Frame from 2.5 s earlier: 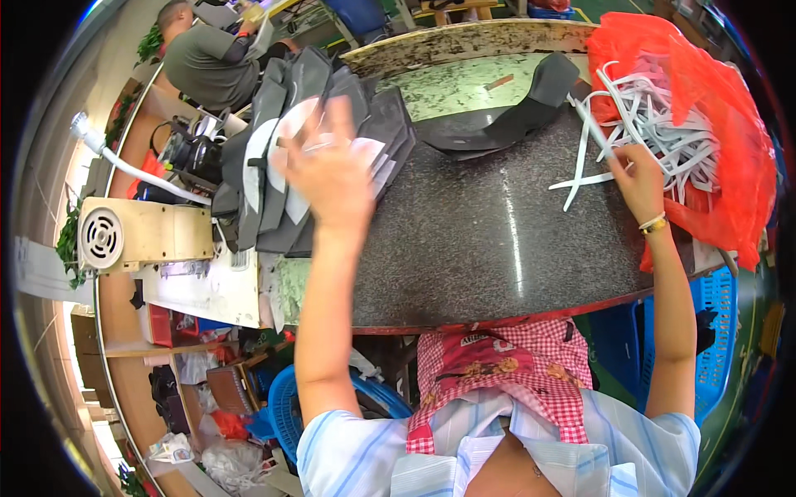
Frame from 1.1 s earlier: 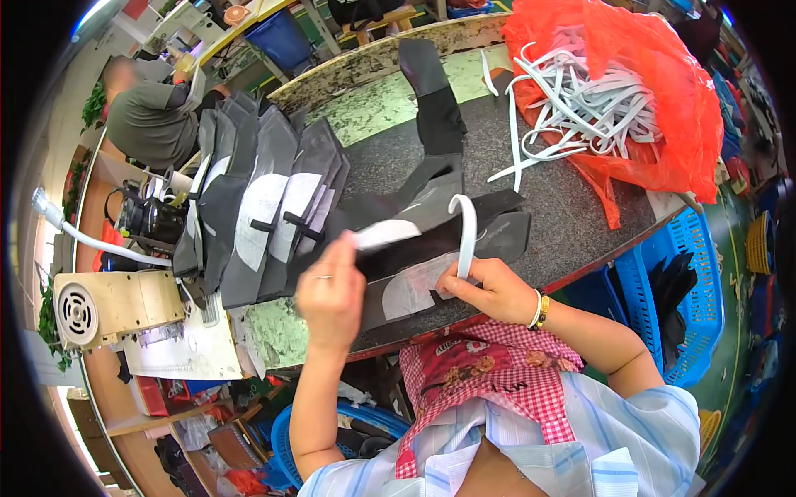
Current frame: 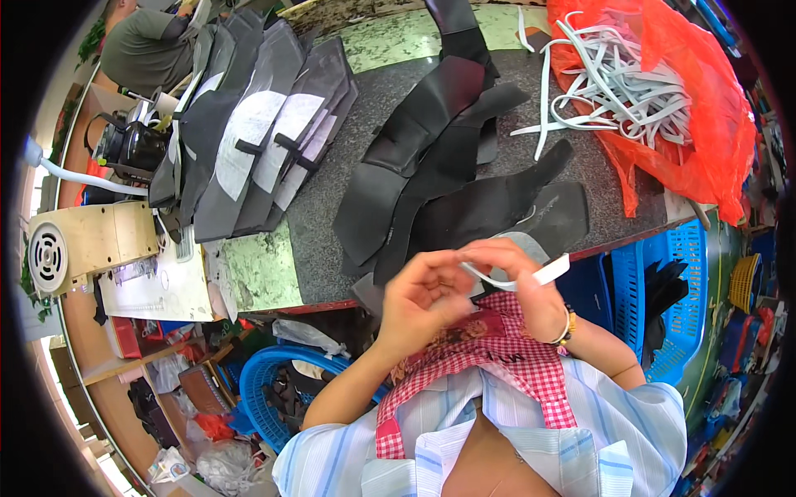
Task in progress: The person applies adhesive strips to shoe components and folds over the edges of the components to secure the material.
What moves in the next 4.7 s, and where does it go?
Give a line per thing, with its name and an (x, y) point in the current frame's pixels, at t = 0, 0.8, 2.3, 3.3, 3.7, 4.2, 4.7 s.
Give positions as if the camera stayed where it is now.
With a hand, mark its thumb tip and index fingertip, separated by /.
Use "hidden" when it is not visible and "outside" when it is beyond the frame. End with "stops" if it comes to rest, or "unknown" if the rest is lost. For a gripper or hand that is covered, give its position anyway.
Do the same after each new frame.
black shoe component with white patch: (485, 232) (464, 245) (470, 249) (468, 265) (469, 259) (482, 257) (476, 256)
white adhesive strip: (516, 283) (456, 253) (469, 245) (417, 262) stops
left hand: (464, 293)/(460, 269) (400, 275)/(393, 281) (493, 236)/(496, 178) (510, 261)/(516, 234) (442, 305)/(446, 275) (453, 306)/(445, 277) (392, 293)/(401, 265)
right hand: (523, 273)/(468, 252) (481, 252)/(488, 241) (552, 258)/(543, 227) (563, 241)/(534, 217) (530, 278)/(494, 252) (445, 259)/(439, 246) (433, 254)/(437, 245)

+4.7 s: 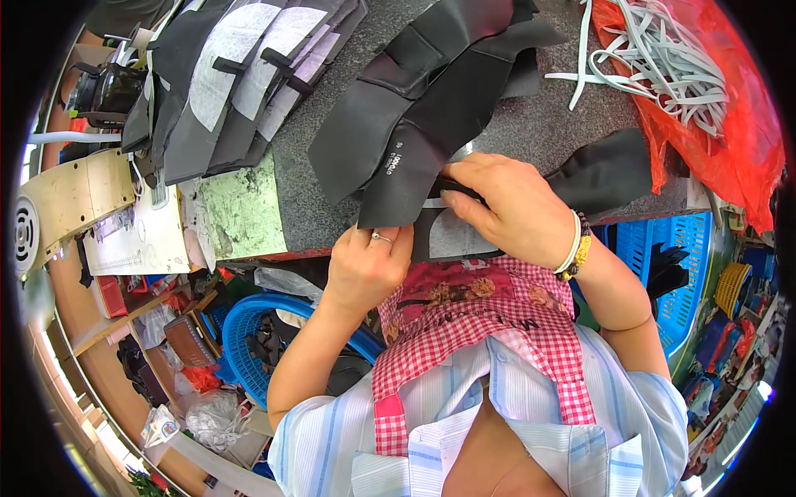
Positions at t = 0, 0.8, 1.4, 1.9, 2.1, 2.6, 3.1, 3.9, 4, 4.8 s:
black shoe component with white patch: (498, 205) (493, 219) (501, 219) (502, 216) (507, 214) (499, 210) (496, 212) (476, 209) (479, 205) (469, 209)
black shoe component with white patch: (429, 99) (429, 99) (429, 99) (429, 99) (420, 111) (420, 90) (315, 55) stops
left hand: (393, 239)/(407, 206) (413, 239)/(411, 206) (369, 214)/(361, 220) (366, 216)/(347, 222) (407, 204)/(378, 154) (390, 180)/(390, 136) (385, 241)/(381, 201) (463, 250)/(481, 221) (480, 253)/(490, 217) (546, 247)/(557, 194)
right hand: (449, 197)/(454, 187) (447, 206)/(433, 185) (459, 260)/(433, 229) (447, 275)/(439, 249) (451, 277)/(437, 250) (463, 276)/(435, 246) (456, 262)/(406, 226) (538, 247)/(529, 212) (535, 231)/(526, 211) (568, 218)/(573, 194)

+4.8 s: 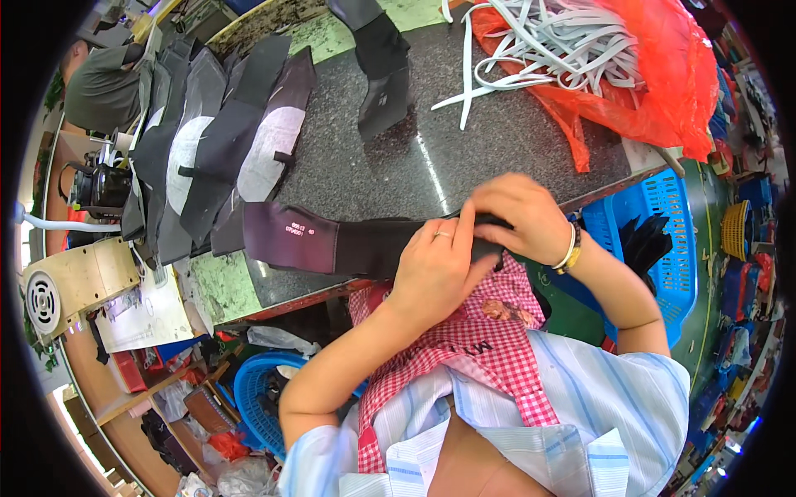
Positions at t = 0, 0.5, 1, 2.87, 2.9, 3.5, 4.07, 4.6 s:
black shoe component with white patch: (392, 246) (393, 244) (386, 245) (376, 211) (370, 192) (398, 14) (372, 20) (372, 20)
black shoe component with white patch: (249, 147) (249, 147) (249, 147) (249, 147) (249, 147) (249, 147) (284, 145) (330, 164)
folded black shoe component: (382, 56) (382, 56) (382, 56) (382, 56) (382, 56) (300, 52) (344, 35) (344, 35)
white adhesive strip: (468, 72) (468, 72) (468, 72) (468, 72) (468, 72) (466, 75) (471, 82) (474, 171)
left hand: (476, 261)/(468, 211) (465, 196)/(456, 201) (443, 187)/(434, 199) (365, 256)/(377, 232) (357, 239)/(368, 212) (374, 38)/(376, 32) (293, 199)/(279, 164) (363, 208)/(354, 182)
right hand: (490, 228)/(483, 205) (496, 258)/(485, 235) (486, 250)/(471, 213) (430, 239)/(413, 220) (432, 210)/(410, 190) (458, 68)/(487, 60) (507, 50)/(491, 50) (498, 111)/(471, 135)

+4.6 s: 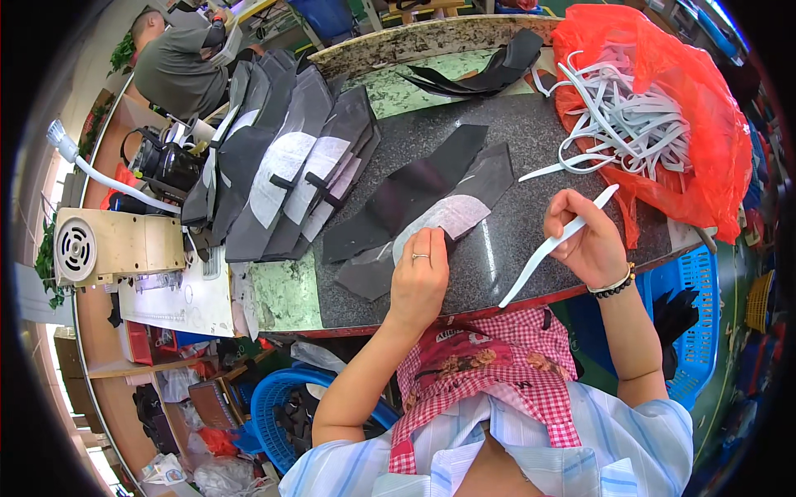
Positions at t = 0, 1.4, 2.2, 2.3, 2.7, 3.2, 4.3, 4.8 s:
black shoe component with white patch: (420, 209) (460, 258) (475, 258) (476, 256) (470, 263) (469, 270) (460, 281) (472, 292)
white adhesive strip: (557, 241) (469, 279) (482, 272) (477, 271) (473, 268) (430, 278) (430, 278) hidden
left hand: (441, 254)/(439, 230) (470, 314)/(467, 294) (482, 306)/(499, 269) (480, 309)/(494, 272) (508, 269)/(504, 219) (511, 291)/(523, 262) (445, 324)/(425, 283) (388, 270)/(376, 279)
right hand: (578, 189)/(555, 209) (494, 274)/(501, 261) (537, 246)/(550, 223) (539, 251)/(551, 222) (559, 280)/(549, 252) (573, 256)/(549, 235) (455, 290)/(444, 259) (456, 333)/(434, 301)

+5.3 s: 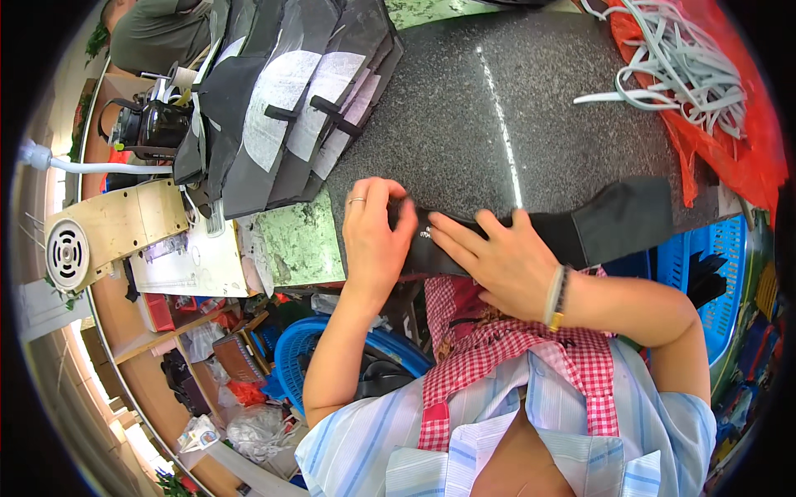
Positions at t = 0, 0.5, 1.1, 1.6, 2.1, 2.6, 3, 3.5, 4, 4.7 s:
black shoe component with white patch: (522, 239) (528, 232) outside outside stops
black shoe component with white patch: (274, 106) (274, 106) (283, 89) (270, 86) (486, 188) (512, 213) (512, 213) (506, 217) (511, 211) (508, 210)
white adhesive strip: hidden hidden hidden (632, 80) (666, 130) (602, 264) (516, 236) (499, 232) (511, 226) (457, 215)
left hand: (401, 199)/(398, 196) (501, 276)/(516, 258) (334, 119)/(301, 76) (272, 120)/(255, 93) (480, 247)/(489, 227) (507, 261)/(501, 229) (437, 245)/(437, 241) (524, 276)/(512, 240) (522, 266)/(536, 217) (546, 220)/(551, 183)
right hand: (484, 292)/(447, 237) (548, 277)/(529, 256) (572, 9)/outside (633, 79)/(629, 79) (676, 109)/(663, 103) (553, 250)/(538, 238) (545, 232)/(547, 222) (540, 219)/(546, 204) (583, 193)/(587, 182) (598, 233)/(590, 202)

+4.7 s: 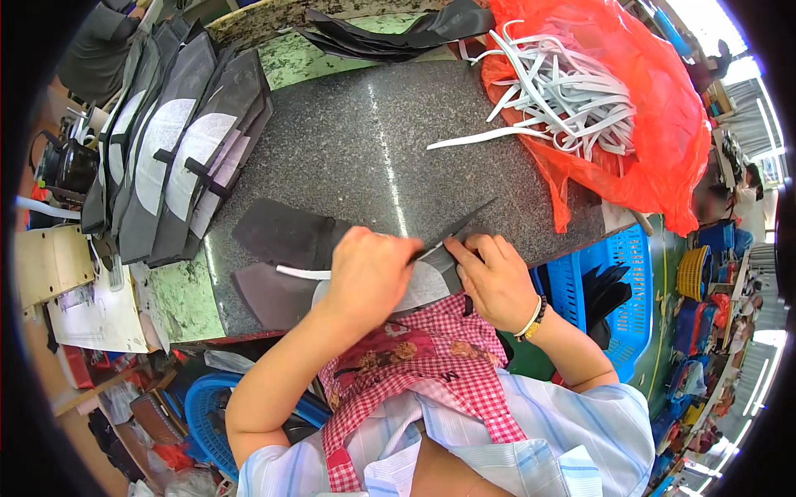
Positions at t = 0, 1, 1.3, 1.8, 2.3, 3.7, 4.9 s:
black shoe component with white patch: (367, 263) (362, 284) (370, 280) (360, 285) (377, 287) (371, 285) (380, 284)
white adhesive strip: (317, 273) (298, 278) (320, 275) (320, 275) hidden hidden hidden
left hand: (406, 269)/(408, 233) (340, 318)/(336, 289) (334, 320)/(328, 288) (341, 325)/(305, 283) (327, 326)/(301, 290) (345, 330)/(343, 295) (384, 328)/(389, 308)
right hand: (463, 273)/(450, 245) (438, 303)/(401, 275) (359, 291)/(340, 256) (341, 281)/(328, 262) (361, 324)/(331, 296) (415, 319)/(385, 299) (424, 308)/(406, 295)

